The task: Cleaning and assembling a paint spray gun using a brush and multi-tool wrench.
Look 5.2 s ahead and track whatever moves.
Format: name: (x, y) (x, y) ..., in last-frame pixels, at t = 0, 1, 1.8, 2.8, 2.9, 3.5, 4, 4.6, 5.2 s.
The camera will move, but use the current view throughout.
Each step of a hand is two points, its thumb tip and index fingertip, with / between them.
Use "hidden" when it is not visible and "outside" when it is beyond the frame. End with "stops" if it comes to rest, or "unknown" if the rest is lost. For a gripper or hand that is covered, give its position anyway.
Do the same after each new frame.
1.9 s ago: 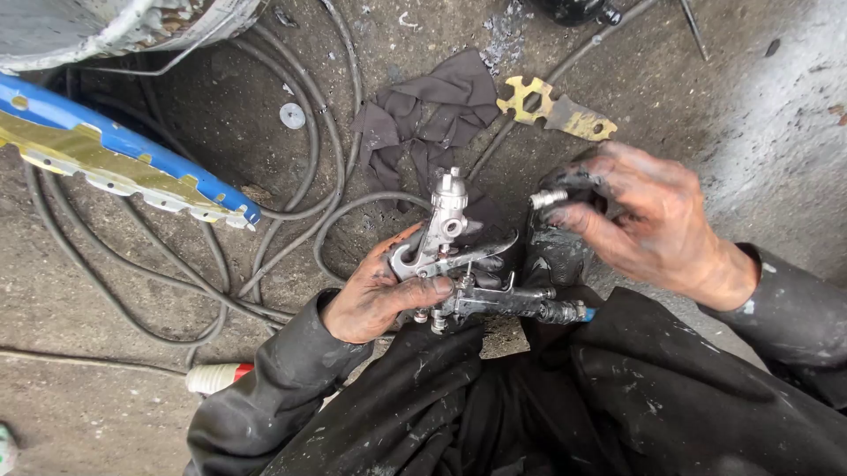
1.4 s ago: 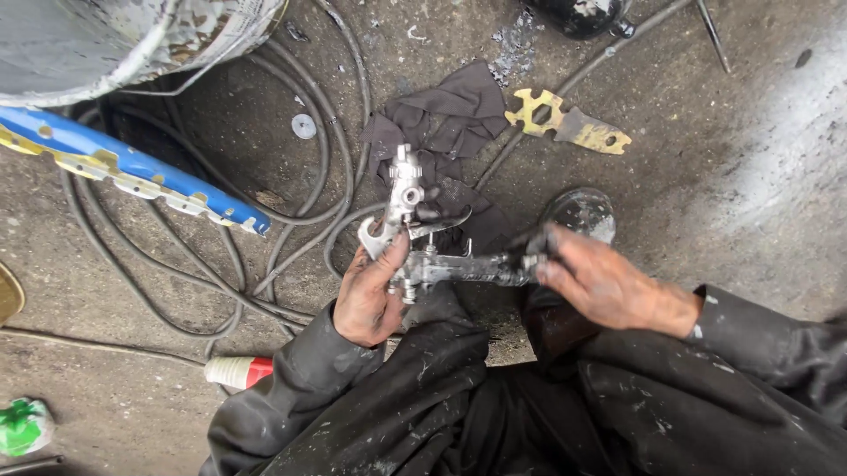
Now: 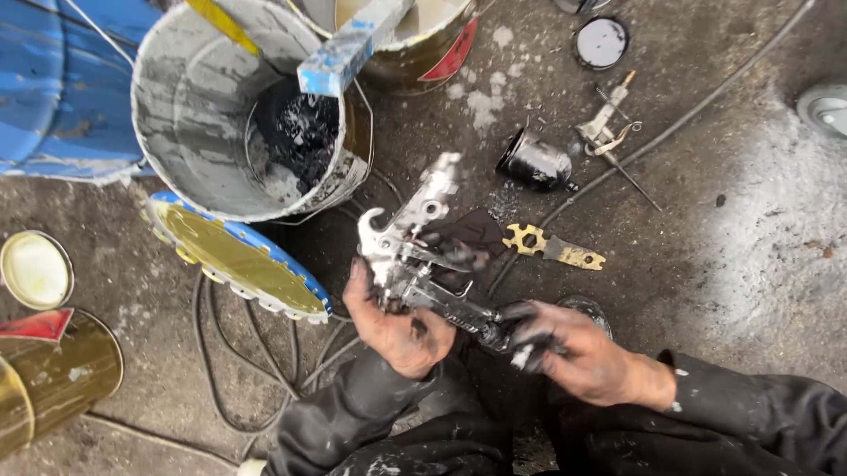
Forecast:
silver paint spray gun: (410, 258) (419, 322) (394, 315) (419, 269) stops
small silver threaded fitting: (524, 356) (489, 255) (528, 240) (512, 250) (518, 247) (567, 87) (592, 133) (645, 196) (666, 209)
small wire-handled cleaning brush: hidden hidden hidden hidden hidden (671, 78) (653, 190) (625, 175) (638, 215)
blue air hose: hidden (538, 379) (573, 351) (645, 300) stops
left hand: (419, 292)/(376, 273) (390, 351)/(409, 331) (400, 362)/(383, 343) (513, 264)/(504, 236) (517, 252)/(514, 241) (552, 90)/(584, 89) (587, 142)/(605, 126) (664, 203)/(658, 177) (668, 217)/(668, 214)
right hand: (530, 363)/(516, 358) (496, 260)/(493, 251) (538, 252)/(532, 228) (522, 252)/(528, 240) (528, 245)/(532, 238) (662, 121)/(667, 118) (695, 230)/(701, 219) (676, 215)/(673, 215) (716, 309)/(711, 309)

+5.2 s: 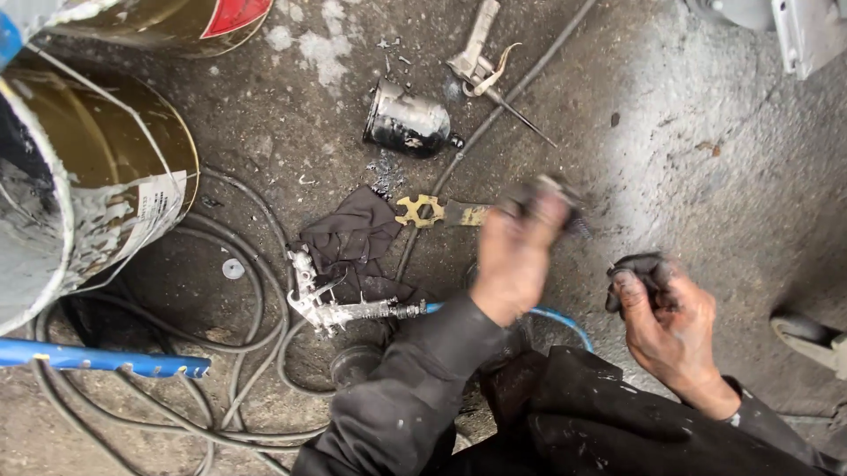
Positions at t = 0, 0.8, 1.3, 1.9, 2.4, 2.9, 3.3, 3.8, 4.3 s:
silver paint spray gun: (322, 301) (322, 301) (322, 301) (322, 301) (322, 301) (322, 301) (307, 319) (357, 298) (362, 368)
small silver threaded fitting: (556, 189) (517, 204) (415, 159) (342, 171) (304, 177) stops
small wire-handled cleaning brush: (523, 212) (552, 246) (548, 236) (521, 209) (553, 184) (528, 217) (438, 263) (426, 309) (438, 338)
blue air hose: (553, 315) (553, 315) (553, 315) (553, 315) (553, 315) (553, 315) (467, 322) (466, 290) (516, 394)
left hand: (557, 203)/(559, 192) (508, 207)/(522, 191) (433, 180)/(433, 163) (300, 185)/(283, 172) (382, 262)/(340, 251) (352, 438)/(345, 419) (313, 319)/(288, 322) (362, 309)/(347, 291) (378, 396)/(350, 310)
right hand: (622, 277)/(617, 278) (588, 278)/(586, 277) (575, 251)/(568, 259) (546, 246)/(544, 237) (545, 240)/(539, 234) (531, 251)/(525, 246) (484, 289)/(469, 283) (456, 310)/(452, 308) (487, 361)/(490, 355)

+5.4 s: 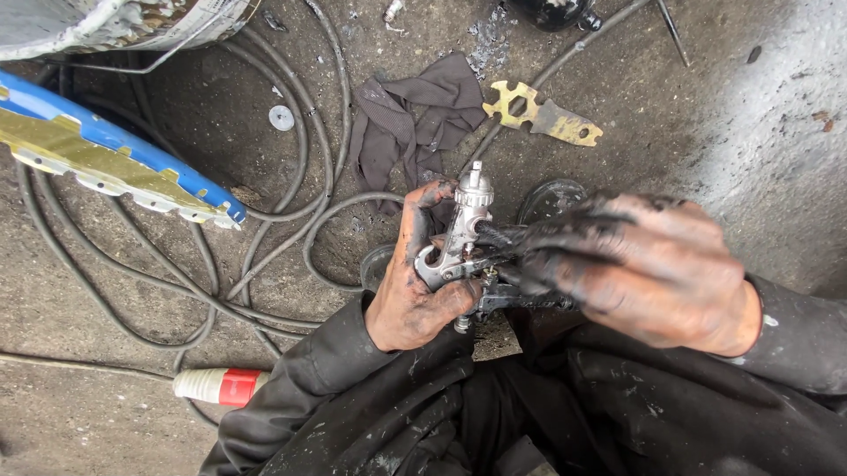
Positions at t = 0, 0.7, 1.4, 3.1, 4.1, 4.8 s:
silver paint spray gun: (461, 251) (469, 245) (456, 243) (443, 252) (425, 250) (419, 249)
small wire-handled cleaning brush: (500, 238) (528, 234) (486, 243) (544, 214) (479, 243) (504, 195)
blue air hose: hidden hidden hidden (603, 314) hidden (613, 277)
left hand: (470, 285)/(452, 186) (462, 292)/(454, 192) (461, 292)/(452, 193) (450, 297)/(444, 201) (445, 291)/(431, 199) (425, 290)/(410, 200)
right hand: (550, 271)/(546, 275) (571, 247)/(592, 234) (529, 284)/(542, 306) (653, 240)/(634, 233) (544, 257)/(544, 269) (557, 177)/(559, 159)

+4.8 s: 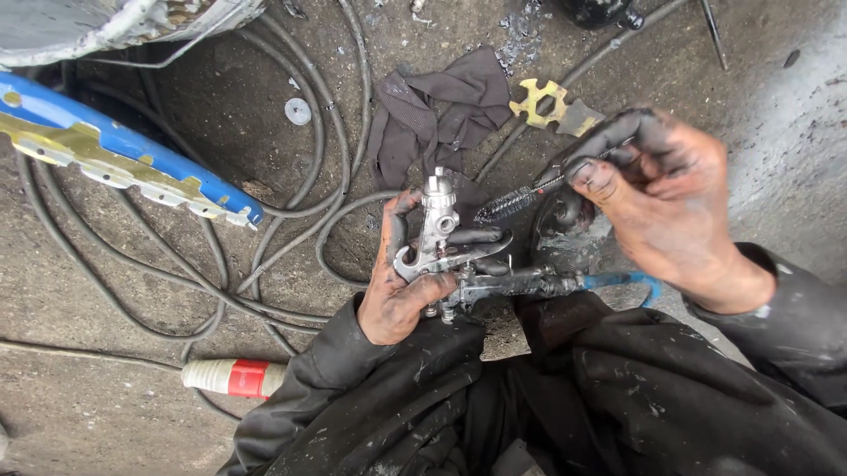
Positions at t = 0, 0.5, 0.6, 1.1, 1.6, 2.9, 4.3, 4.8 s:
silver paint spray gun: (441, 251) (431, 250) (421, 245) (398, 233) (389, 221) (487, 237) (487, 249) (475, 244)
small silver threaded fitting: (418, 5) (418, 5) (418, 5) (418, 5) (433, 59) (522, 218) (522, 223) (501, 216)
small wire-handled cleaning brush: (529, 194) (524, 94) (514, 72) outside hidden (520, 12) stops
blue air hose: (629, 279) (636, 287) (629, 276) (600, 256) (589, 260) hidden (614, 313) (629, 302)
left hand: (436, 287)/(423, 194) (435, 284)/(416, 192) (426, 277)/(405, 188) (401, 267)/(373, 177) (389, 257)/(363, 170) (499, 285)/(470, 174) (509, 306)/(464, 188) (495, 294)/(460, 184)
right hand: (585, 178)/(589, 159) (557, 85)/(574, 58) (537, 84)/(553, 47) (475, 14)/outside (439, 76)/(439, 46) (562, 242)/(565, 211) (510, 232)/(555, 194) (556, 206)/(520, 214)

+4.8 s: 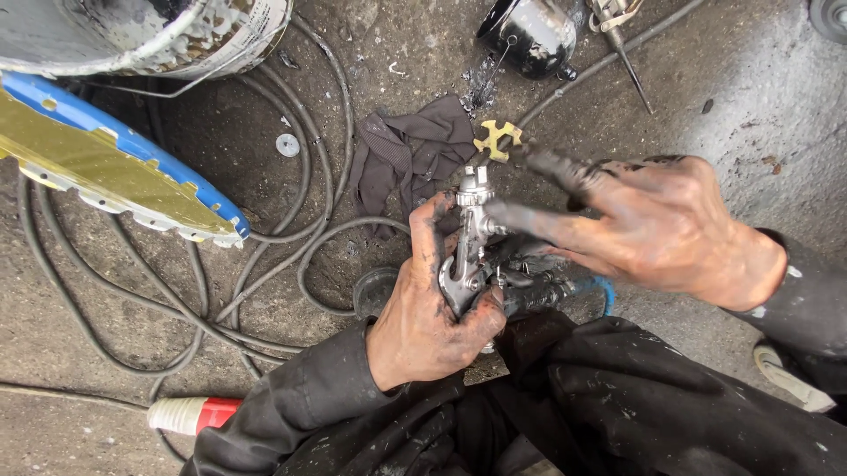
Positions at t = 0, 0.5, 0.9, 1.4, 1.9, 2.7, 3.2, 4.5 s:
silver paint spray gun: (471, 249) (472, 250) (473, 248) (475, 251) (473, 259) (433, 254) (423, 252) (442, 243)
small silver threaded fitting: (492, 225) (503, 228) (494, 221) hidden hidden (444, 227) (432, 225) hidden
flat brass-colored multi-tool wrench: (510, 143) (510, 143) (510, 143) (510, 143) (510, 143) (510, 143) (519, 143) (497, 221)
blue air hose: (606, 291) (595, 294) (594, 307) (609, 303) (584, 307) (579, 285) (556, 305) (558, 316)
left hand: (490, 295)/(457, 196) (491, 297)/(450, 201) (488, 289)/(458, 199) (483, 289)/(467, 201) (480, 292)/(468, 224) (435, 279)/(418, 217) (422, 275)/(412, 215) (451, 284)/(451, 192)
right hand: (539, 219)/(508, 222) (512, 258)/(544, 218) (506, 226)/(553, 262) (514, 205)/(533, 209) (516, 240)/(521, 217) (563, 161)/(538, 132) (567, 140)/(517, 174) (535, 141)/(522, 153)

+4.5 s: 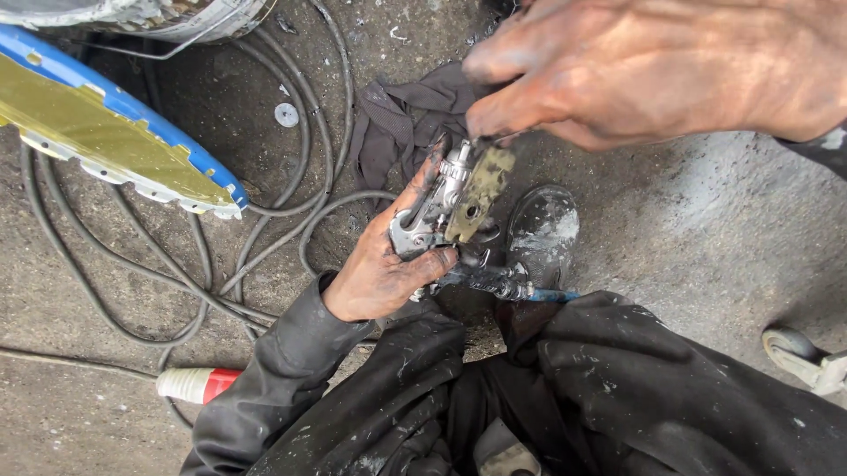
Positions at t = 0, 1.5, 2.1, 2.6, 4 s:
silver paint spray gun: (437, 218) (432, 231) (424, 183) (447, 174) (424, 182)
small silver threaded fitting: hidden (467, 216) (471, 186) (475, 156) (450, 157)
flat brass-colored multi-tool wrench: (487, 178) (498, 184) (479, 203) (470, 228) (477, 204)
left hand: (445, 261)/(448, 165) (448, 265)/(434, 176) (437, 216)/(408, 125) (426, 192)/(447, 130) (413, 199)/(419, 140)
right hand: (536, 109)/(522, 122) (568, 136)/(524, 132) (491, 300)/(494, 204) (493, 294)/(478, 274) (551, 249)/(540, 218)

